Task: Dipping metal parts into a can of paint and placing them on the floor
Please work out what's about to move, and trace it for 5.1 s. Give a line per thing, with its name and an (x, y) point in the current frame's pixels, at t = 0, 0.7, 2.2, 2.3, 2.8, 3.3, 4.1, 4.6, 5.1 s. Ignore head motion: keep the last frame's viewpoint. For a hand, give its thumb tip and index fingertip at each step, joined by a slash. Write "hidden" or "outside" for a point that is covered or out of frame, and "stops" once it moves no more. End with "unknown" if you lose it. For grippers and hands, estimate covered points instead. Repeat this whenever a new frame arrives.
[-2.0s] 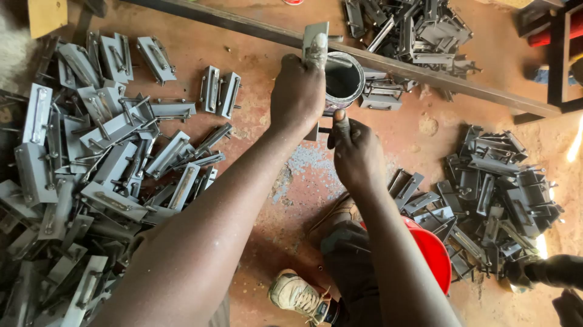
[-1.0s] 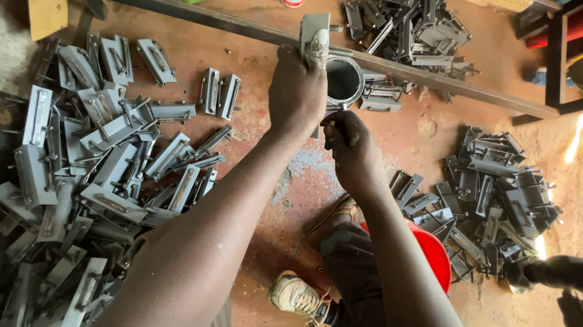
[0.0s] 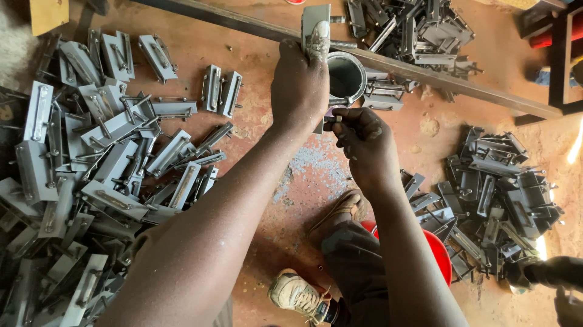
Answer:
grey metal angle bracket with bolts: (316, 68) (316, 66) (313, 66) (313, 66) (307, 63) (309, 69) (308, 72) (307, 76) (329, 96)
left hand: (320, 27)/(310, 58) (318, 25)/(310, 54) (309, 24)/(311, 59) (312, 24)/(312, 57) (301, 22)/(307, 56) (285, 18)/(307, 67) (290, 33)/(313, 75) (295, 29)/(316, 73) (320, 36)/(337, 81)
right hand: (336, 126)/(334, 116) (339, 112)/(335, 118) (333, 114)/(336, 127) (340, 108)/(338, 139) (334, 115)/(336, 109) (336, 113)/(333, 102) (337, 108)/(341, 107) (413, 106)/(406, 109) (398, 99)/(378, 98)

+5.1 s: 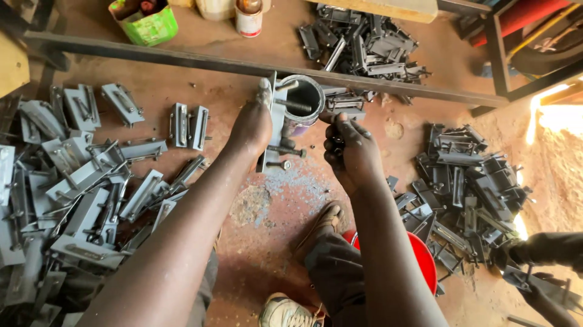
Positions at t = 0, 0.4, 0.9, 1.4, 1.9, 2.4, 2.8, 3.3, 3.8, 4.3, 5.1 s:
grey metal angle bracket with bolts: (273, 123) (284, 129) (284, 129) (283, 130) (283, 131) (282, 131) (281, 131) (277, 141) (279, 147) (284, 146) (290, 141)
left hand: (254, 72)/(279, 107) (271, 76)/(293, 112) (273, 81)/(295, 116) (279, 83)/(299, 117) (285, 88)/(300, 121) (284, 90)/(296, 124) (287, 96)/(296, 125) (285, 109)/(287, 140) (291, 104)/(285, 136) (293, 109)/(284, 132) (306, 117)/(290, 134)
right hand: (341, 115)/(324, 117) (322, 126)/(322, 115) (334, 112)/(321, 138) (338, 104)/(319, 125) (339, 108)/(318, 137) (319, 114)/(317, 130) (325, 117)/(310, 143) (344, 125)/(333, 116) (327, 124)/(325, 114) (315, 128)/(318, 122) (335, 112)/(320, 144)

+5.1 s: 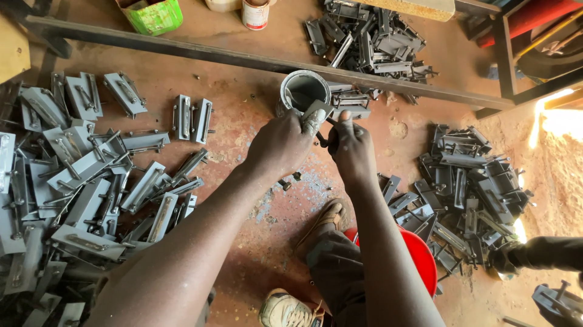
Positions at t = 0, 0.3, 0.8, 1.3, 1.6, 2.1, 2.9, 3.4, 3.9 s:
left hand: (318, 115)/(299, 130) (313, 101)/(296, 125) (318, 111)/(302, 128) (317, 106)/(302, 127) (310, 106)/(297, 128) (308, 108)/(297, 130) (312, 109)/(294, 123) (314, 108)/(295, 121) (318, 107)/(303, 120)
right hand: (346, 110)/(330, 142) (335, 116)/(335, 119) (332, 117)/(336, 130) (332, 120)/(337, 128) (343, 125)/(343, 116) (335, 124)/(333, 111) (329, 122)/(333, 113) (333, 117)/(332, 119) (335, 114)/(334, 119)

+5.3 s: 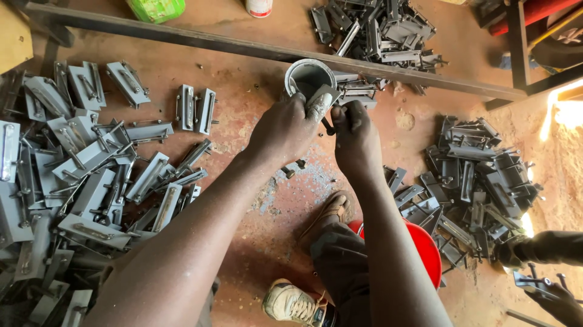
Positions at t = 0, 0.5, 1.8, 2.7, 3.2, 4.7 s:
grey metal angle bracket with bolts: (306, 124) (306, 125) (306, 126) (297, 147) hidden hidden
left hand: (321, 99)/(308, 113) (325, 96)/(307, 113) (324, 98)/(306, 114) (307, 111)/(294, 117) (317, 125)/(308, 123) (147, 187)/(128, 181)
right hand: (336, 105)/(338, 121) (351, 98)/(334, 134) (344, 103)/(339, 122) (305, 160)/(307, 167) (339, 76)/(339, 80) (270, 191)/(265, 192)

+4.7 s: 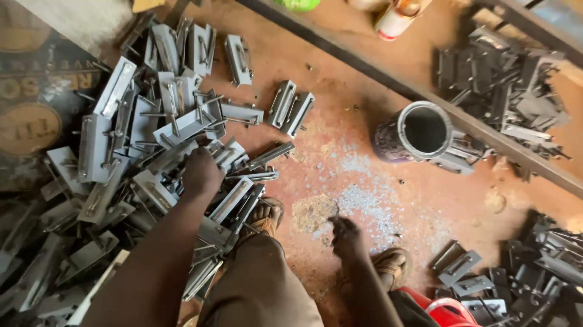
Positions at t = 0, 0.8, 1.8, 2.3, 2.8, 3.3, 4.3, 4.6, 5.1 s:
grey metal angle bracket with bolts: (219, 163) (527, 136) (503, 150) (534, 159) (549, 167) (538, 156) (511, 150) (532, 157) (529, 162)
left hand: (219, 168)/(204, 155) (534, 105)/(497, 111) (477, 110)/(458, 121) (519, 122)/(491, 131) (543, 125)/(507, 141) (529, 119)/(500, 130) (511, 109)/(484, 127) (533, 112)/(499, 133) (535, 117)/(495, 138)
right hand: (338, 222)/(330, 220) (519, 202)/(510, 185) (484, 198)/(491, 183) (496, 200)/(480, 201) (505, 192)/(476, 207) (487, 197)/(481, 189) (487, 201)/(480, 198) (508, 191)/(481, 207) (489, 196)/(468, 200)

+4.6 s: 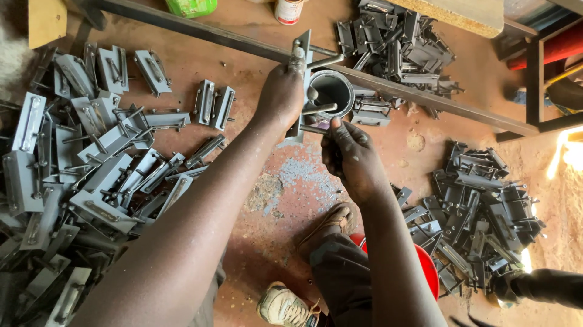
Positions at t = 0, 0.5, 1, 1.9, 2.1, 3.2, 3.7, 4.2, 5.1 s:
left hand: (306, 55)/(316, 78) (308, 59)/(317, 83) (291, 41)/(305, 81) (304, 48)/(315, 86) (300, 45)/(313, 84) (306, 45)/(317, 90) (300, 44)/(305, 90) (307, 47)/(311, 90) (310, 50)/(316, 93)
right hand: (335, 120)/(326, 138) (327, 127)/(319, 135) (326, 128)/(323, 139) (332, 119)/(334, 156) (329, 125)/(324, 143) (330, 125)/(328, 162) (316, 132)/(313, 129) (326, 122)/(326, 159) (329, 120)/(331, 161)

